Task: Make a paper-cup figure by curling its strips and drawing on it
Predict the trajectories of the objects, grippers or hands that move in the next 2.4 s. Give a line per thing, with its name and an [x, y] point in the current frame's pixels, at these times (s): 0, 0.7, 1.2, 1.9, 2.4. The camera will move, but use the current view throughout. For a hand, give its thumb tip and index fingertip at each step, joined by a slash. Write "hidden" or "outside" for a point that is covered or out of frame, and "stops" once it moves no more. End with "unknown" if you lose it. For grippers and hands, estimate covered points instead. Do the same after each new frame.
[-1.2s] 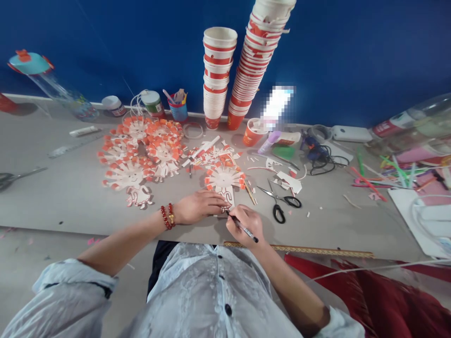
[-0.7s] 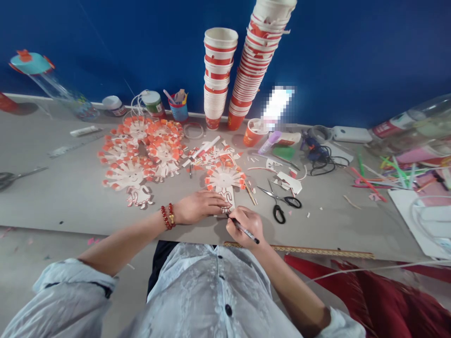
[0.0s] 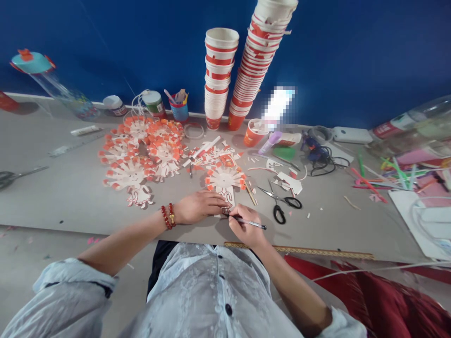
black and white marker pen: [248, 223] [257, 217] [243, 224] [243, 219] [267, 230]
left hand: [215, 212]/[229, 215] [217, 211]/[229, 215] [212, 216]/[224, 214] [219, 201]/[214, 204] [213, 199]/[210, 203]
right hand: [232, 217]/[233, 221] [242, 208]/[240, 204] [236, 205]/[229, 198] [236, 205]/[231, 202] [257, 208]/[250, 202]

